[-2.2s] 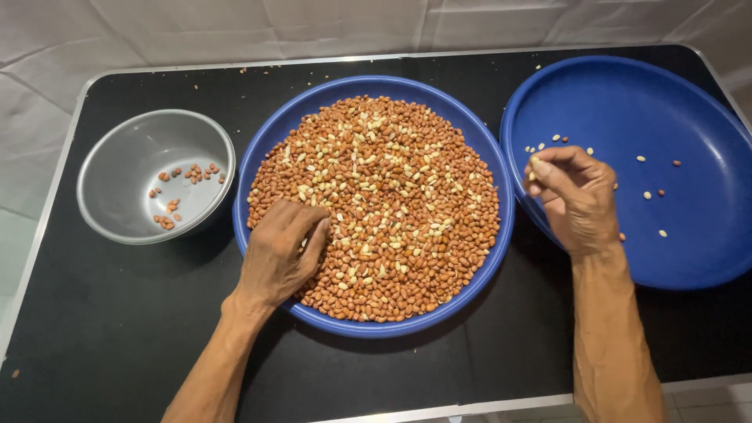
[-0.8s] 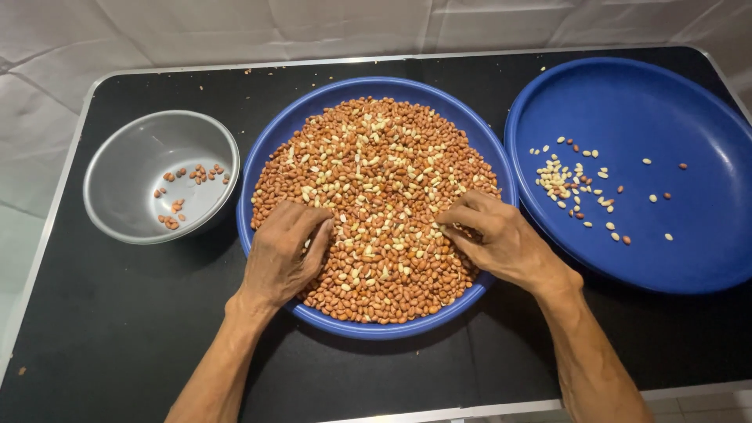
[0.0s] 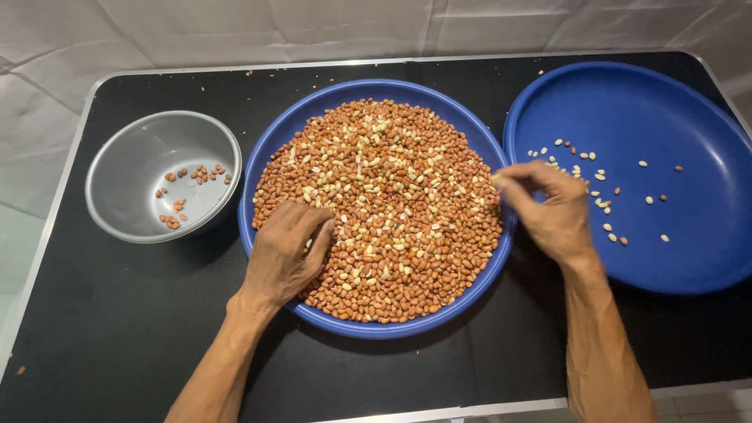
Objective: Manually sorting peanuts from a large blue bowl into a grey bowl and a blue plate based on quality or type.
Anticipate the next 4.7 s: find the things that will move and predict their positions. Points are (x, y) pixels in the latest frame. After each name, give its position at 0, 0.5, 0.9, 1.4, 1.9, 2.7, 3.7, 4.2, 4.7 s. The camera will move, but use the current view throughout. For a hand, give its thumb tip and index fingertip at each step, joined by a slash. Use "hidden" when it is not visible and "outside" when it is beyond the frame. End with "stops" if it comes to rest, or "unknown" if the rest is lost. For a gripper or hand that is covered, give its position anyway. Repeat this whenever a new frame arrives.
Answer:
pale skinless peanut: (496, 179) (585, 157) hidden hidden hidden hidden hidden hidden hidden
left hand: (332, 222)/(336, 221) (334, 223)/(332, 220) (333, 224)/(337, 221) (382, 248)/(394, 244) (397, 243)/(396, 241) (322, 233)/(325, 230) (337, 257)/(335, 255) (204, 185)/(210, 182) (323, 275)/(333, 265)
right hand: (494, 180)/(494, 171) (590, 158)/(589, 157) (497, 177)/(497, 175) (427, 226)/(424, 222) stops

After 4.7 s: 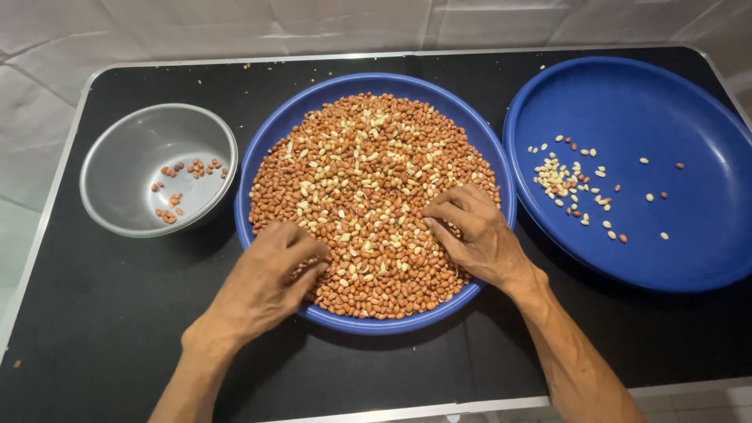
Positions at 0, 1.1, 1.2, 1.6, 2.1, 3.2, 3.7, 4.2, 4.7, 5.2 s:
left hand: (320, 271)/(329, 261) (178, 182)/(172, 168) (205, 193)/(204, 178) (319, 247)/(326, 242) (328, 264)/(333, 259) (175, 173)/(164, 162) (314, 259)/(319, 253) (340, 278)/(339, 273) (345, 276)/(336, 283) (298, 246)/(307, 241)
right hand: (426, 220)/(423, 219) (398, 263)/(394, 251) (390, 271)/(388, 256) (381, 273)/(378, 272) (396, 257)/(390, 257) (561, 162)/(564, 151) (367, 284)/(362, 283) (368, 273)/(378, 277) (385, 263)/(389, 258) (470, 194)/(470, 192)

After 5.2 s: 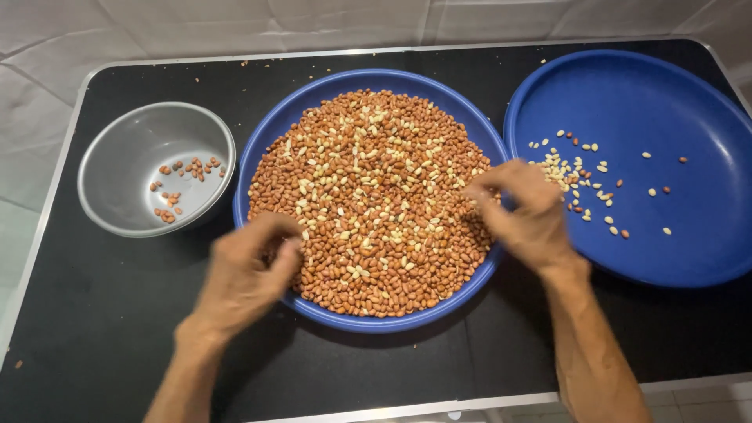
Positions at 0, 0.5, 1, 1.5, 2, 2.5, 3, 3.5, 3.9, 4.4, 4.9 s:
pale skinless peanut: hidden hidden hidden hidden (412, 236) (438, 214) (447, 208) (552, 151) hidden hidden hidden
left hand: (297, 244)/(306, 239) (222, 193)/(220, 179) (315, 229)/(320, 225) (316, 232)/(319, 228) (382, 269)/(377, 270) (374, 262)/(378, 257) (392, 261)/(392, 261) (210, 190)/(219, 174) (265, 201)/(268, 193) (324, 222)/(327, 220) (323, 223)/(326, 221)
right hand: (470, 191)/(470, 188) (496, 189)/(496, 175) (405, 272)/(403, 269) (402, 262)/(407, 263) (413, 240)/(414, 231) (435, 218)/(433, 208) (443, 209)/(442, 200) (558, 148)/(563, 147) (493, 183)/(494, 172) (353, 285)/(346, 272) (364, 268)/(363, 270)

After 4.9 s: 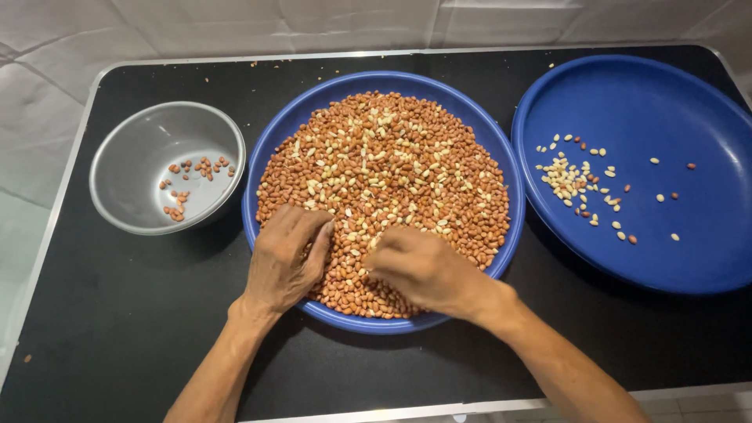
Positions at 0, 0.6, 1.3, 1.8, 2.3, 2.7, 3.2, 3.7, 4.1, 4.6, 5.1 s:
pale skinless peanut: hidden (413, 249) (421, 244) (417, 244) (415, 242) (413, 242) (419, 243) (453, 223) (499, 187) hidden hidden
left hand: (331, 225)/(334, 223) (368, 265)/(376, 259) (358, 245)/(362, 244) (343, 235)/(347, 231) (365, 249)/(371, 243) (367, 250)/(370, 243) (343, 234)/(349, 215) (209, 186)/(208, 182) (183, 183)/(180, 169) (344, 244)/(349, 239) (363, 267)/(365, 261)
right hand: (372, 270)/(370, 272) (413, 247)/(407, 238) (419, 241)/(412, 235) (418, 240)/(409, 237) (417, 242)/(408, 236) (415, 242)/(406, 236) (418, 242)/(412, 236) (453, 226)/(454, 215) (504, 186)/(513, 178) (497, 188)/(494, 181) (414, 246)/(404, 241)

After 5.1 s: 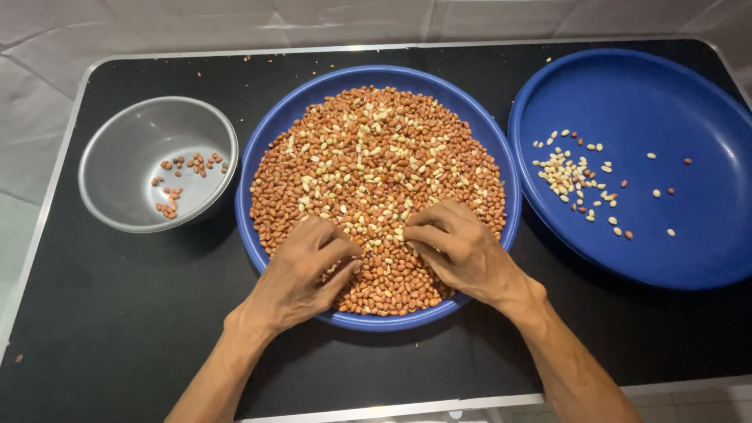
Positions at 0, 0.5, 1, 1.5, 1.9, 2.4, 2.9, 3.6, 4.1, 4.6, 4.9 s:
reddish-brown peanut: hidden (364, 258) (312, 221) (221, 178) stops
left hand: (359, 263)/(360, 258) (365, 262)/(362, 259) (306, 225)/(321, 217) (279, 223)/(283, 213) (336, 254)/(339, 249) (330, 250)/(340, 245) (188, 175)/(177, 151) (303, 213)/(308, 208) stops
right hand: (410, 242)/(400, 237) (410, 238)/(403, 237) (410, 237)/(403, 236) (409, 237)/(405, 237) (409, 238)/(403, 236) (414, 236)/(402, 232) (424, 237)/(413, 224) (400, 242)/(393, 238) (411, 237)/(404, 234) (562, 169)/(560, 158) (449, 228)/(439, 220)

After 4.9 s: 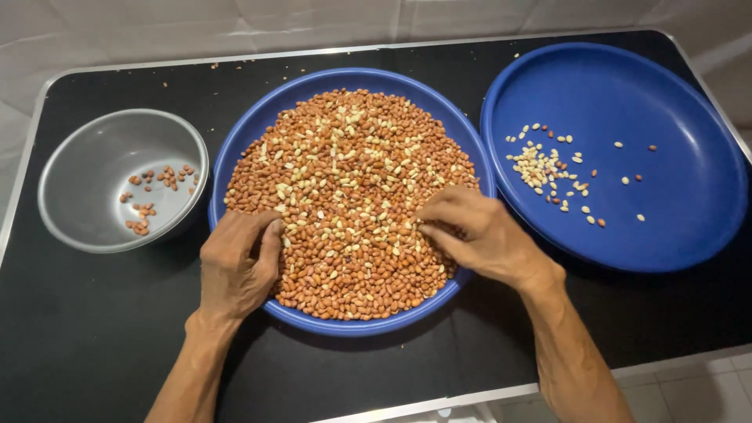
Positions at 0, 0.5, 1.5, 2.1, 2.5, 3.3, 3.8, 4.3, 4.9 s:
left hand: (278, 222)/(283, 221) (277, 222)/(283, 220) (276, 224)/(281, 222) (276, 222)/(281, 221) (278, 224)/(282, 222) (277, 224)/(278, 222) (278, 223)/(283, 223) (280, 225)/(283, 221) (333, 257)/(338, 251)
right hand: (424, 228)/(415, 220) (413, 233)/(404, 229) (413, 221)/(406, 213) (416, 235)/(400, 227) (421, 229)/(411, 211) (527, 144)/(534, 133) (449, 190)/(444, 181) (391, 229)/(386, 223) (390, 231)/(388, 229)

